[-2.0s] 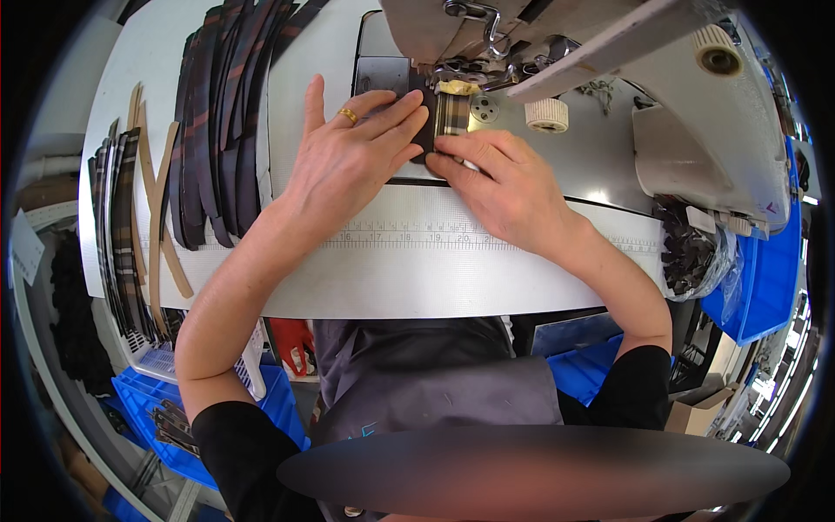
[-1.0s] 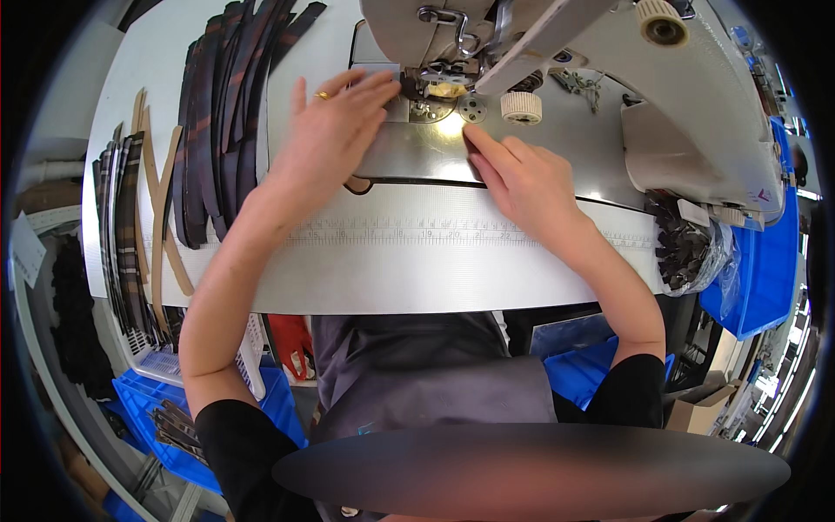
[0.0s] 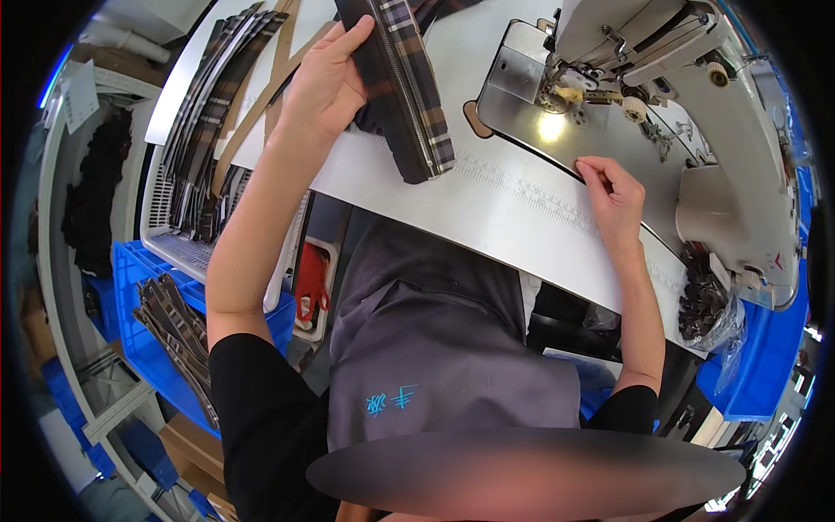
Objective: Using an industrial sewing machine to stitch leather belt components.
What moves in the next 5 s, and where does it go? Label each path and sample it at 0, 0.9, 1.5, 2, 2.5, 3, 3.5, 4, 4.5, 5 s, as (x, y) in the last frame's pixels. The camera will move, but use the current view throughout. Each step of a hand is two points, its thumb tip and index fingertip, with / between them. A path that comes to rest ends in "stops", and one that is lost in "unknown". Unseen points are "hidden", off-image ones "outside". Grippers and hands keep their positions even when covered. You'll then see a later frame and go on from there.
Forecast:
sewn plaid zipper panel with tan backing: (398, 76) (462, 185) (460, 167) (355, 213) (339, 226) (190, 356) (154, 357) (154, 357) (154, 357) hidden
tan strip: (282, 59) (282, 59) (282, 59) (282, 59) (282, 59) (282, 59) (287, 84) (533, 231) (524, 160) (466, 174)
metal sewing guide with yellow tape: (568, 94) (568, 94) (568, 94) (568, 94) (575, 87) hidden hidden hidden hidden (640, 91)
left hand: (357, 19)/(375, 12) (431, 69)/(444, 59) (413, 47)/(440, 53) (361, 102)/(384, 103) (346, 117)/(370, 127) (162, 352)/(159, 350) (256, 149)/(262, 115) (499, 297)/(535, 215) (480, 80)/(507, 65) (475, 154)/(500, 105)
right hand: (578, 166)/(577, 165) (472, 290)/(467, 298) (489, 280)/(488, 281) (567, 191)/(567, 165) (568, 87)/(562, 88) (534, 102)/(527, 105) (305, 186)/(281, 157) (578, 208)/(559, 185) (506, 289)/(502, 265) (652, 292)/(663, 280)

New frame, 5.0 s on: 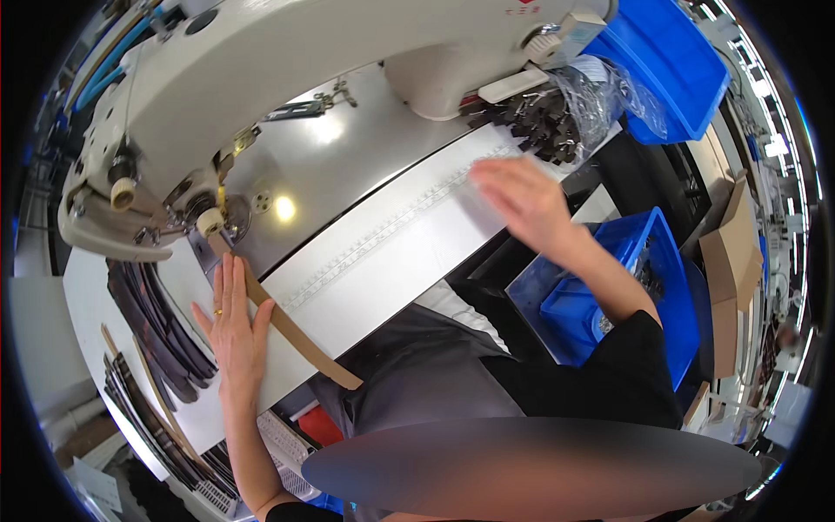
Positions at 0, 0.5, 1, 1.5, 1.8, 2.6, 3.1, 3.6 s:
tan strip: (278, 317) (270, 311) (269, 311) (266, 303) stops
bundle of brown zippers: (538, 120) (535, 128) (526, 136) (530, 137) (520, 125) (545, 121) (546, 123) (535, 116)
clear plastic bag: (594, 98) (599, 89) (594, 96) (565, 99) (564, 89) (599, 83) stops
left hand: (265, 301)/(235, 259) (246, 277)/(233, 251) (247, 274)/(234, 249) (573, 150)/(547, 101) (539, 142)/(544, 101) (536, 155)/(538, 90) (517, 193)/(529, 143) (550, 182)/(542, 160)
right hand: (484, 195)/(476, 177) (562, 107)/(535, 81) (559, 130)/(550, 111) (591, 70)/(603, 71) (602, 35)/(605, 36) (592, 136)/(588, 149) (577, 155)/(566, 170) (562, 142)/(559, 166)

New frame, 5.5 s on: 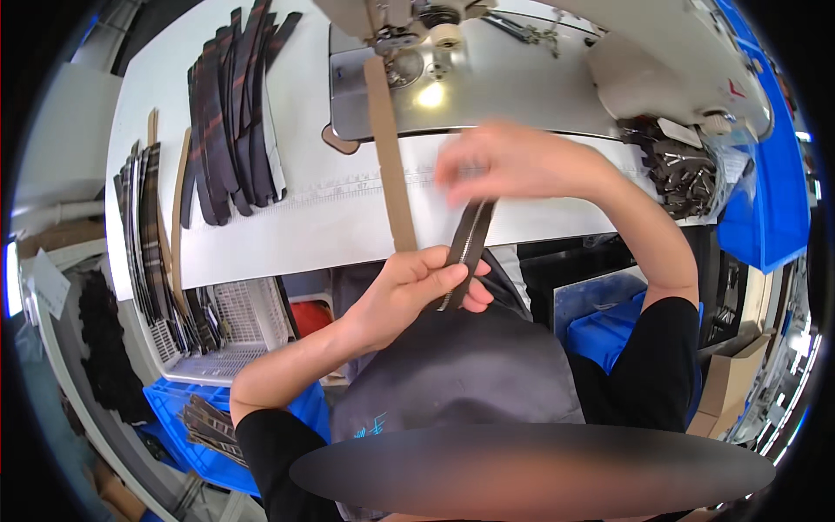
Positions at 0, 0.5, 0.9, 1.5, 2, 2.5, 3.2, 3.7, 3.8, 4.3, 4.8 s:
tan strip: (390, 163) (390, 163) (394, 182) (394, 185) (392, 181) (393, 179) (392, 181) (393, 180) (393, 179) (413, 189) (389, 183)
brown metal-toothed zipper: (470, 232) (480, 213) (469, 199) (467, 202) (415, 163) (420, 168) (411, 167) (411, 166) (411, 166) (424, 174) (428, 161)
left hand: (462, 275)/(482, 268) (447, 263)/(461, 252) (389, 140)/(375, 85) (390, 121)/(388, 83) (383, 111)/(378, 90) (373, 112)/(380, 93) (371, 110)/(376, 95) (370, 112)/(380, 92) (370, 111)/(381, 92) (382, 110)/(390, 96) (185, 198)/(177, 189)
right hand: (465, 185)/(469, 178) (483, 186)/(459, 154) (485, 183)/(457, 154) (486, 183)/(460, 153) (438, 127)/(408, 111) (438, 107)/(422, 93) (419, 114)/(404, 99) (419, 116)/(404, 99) (419, 119)/(404, 99) (416, 119)/(401, 90) (417, 111)/(403, 87)

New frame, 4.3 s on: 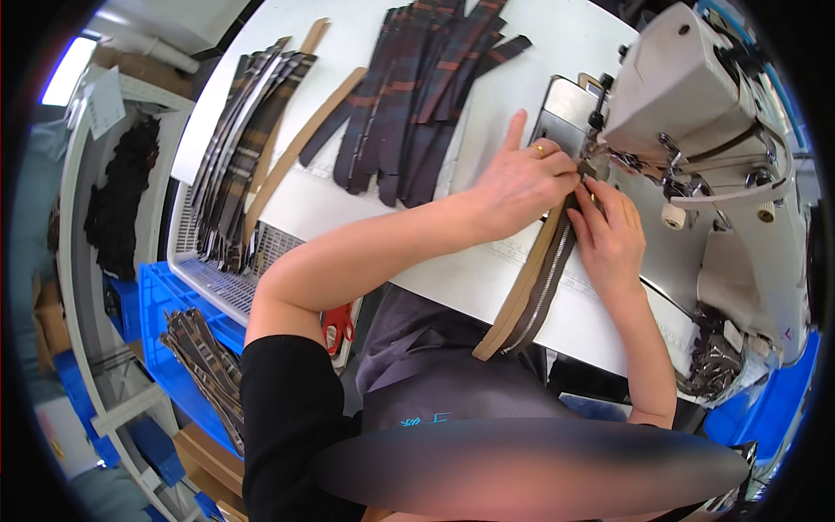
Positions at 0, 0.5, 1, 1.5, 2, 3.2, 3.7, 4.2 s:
brown plaid strip: hidden hidden hidden (257, 127) (156, 128) (522, 247) stops
left hand: (554, 189)/(566, 180) (327, 136)/(323, 120) (266, 94)/(257, 92) (267, 84)/(261, 86) (161, 66)/(175, 51) (531, 183)/(576, 174) (534, 184)/(566, 174) (536, 183)/(569, 176)

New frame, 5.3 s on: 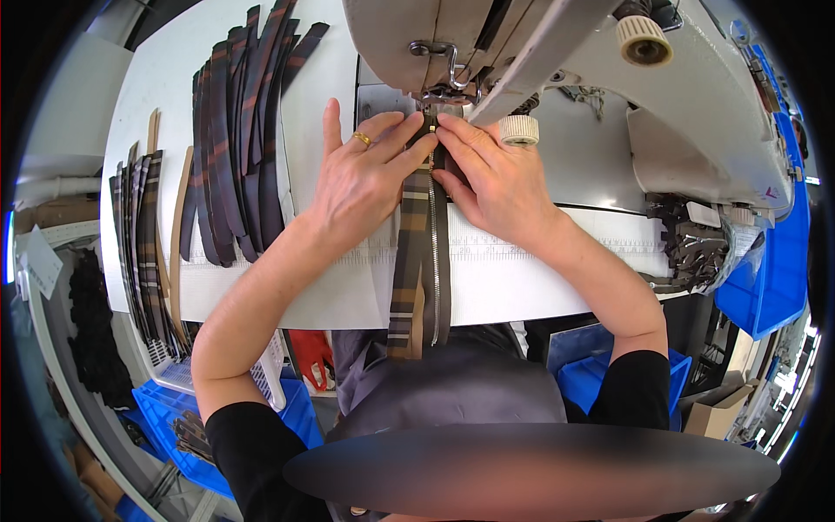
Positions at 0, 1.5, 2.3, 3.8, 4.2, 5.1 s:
metal sewing guide with yellow tape: hidden (459, 90) (451, 106) stops
left hand: (391, 163)/(427, 136) (389, 155)/(431, 126) (385, 157)/(433, 131) (401, 306)/(415, 292) (406, 311)/(424, 294) (404, 306)/(423, 294)
right hand: (445, 173)/(446, 132) (453, 113)/(454, 87) (449, 159)/(445, 126) (465, 335)/(447, 325) (458, 339)/(446, 325) (446, 340)/(438, 332)

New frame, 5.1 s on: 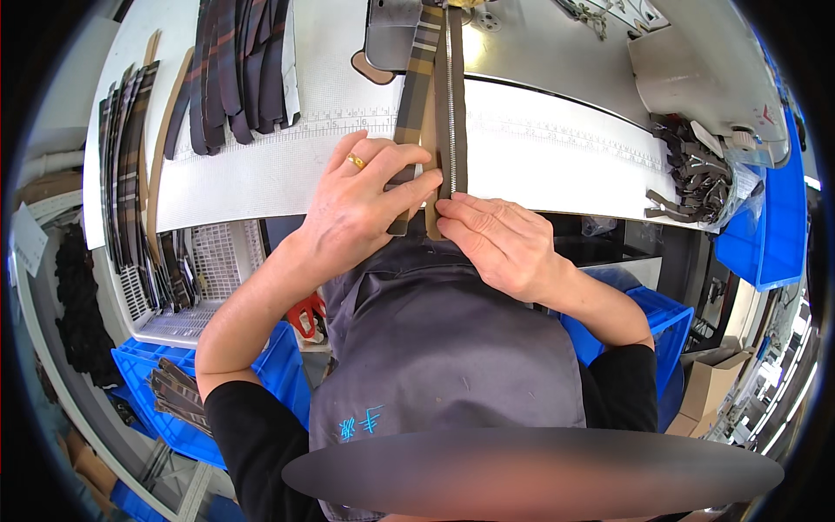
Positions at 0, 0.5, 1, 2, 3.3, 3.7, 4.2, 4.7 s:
brown metal-toothed zipper: (451, 108) (451, 108) (451, 111) (449, 112) (450, 101) (450, 70) (448, 49) (446, 21)
brown plaid strip: (412, 111) (432, 113) (431, 115) (432, 118) (430, 104) (431, 75) (430, 53) (430, 25)
left hand: (409, 195)/(432, 175) (404, 200)/(431, 176) (410, 201)/(437, 181) (460, 72)/(477, 33) (419, 66)/(421, 36) stops
right hand: (458, 233)/(450, 218) (458, 240)/(448, 223) (458, 244)/(452, 225) (454, 235)/(446, 204) (457, 223)/(446, 191) (459, 190)/(449, 155) (462, 166)/(444, 123) (459, 117)/(442, 74)

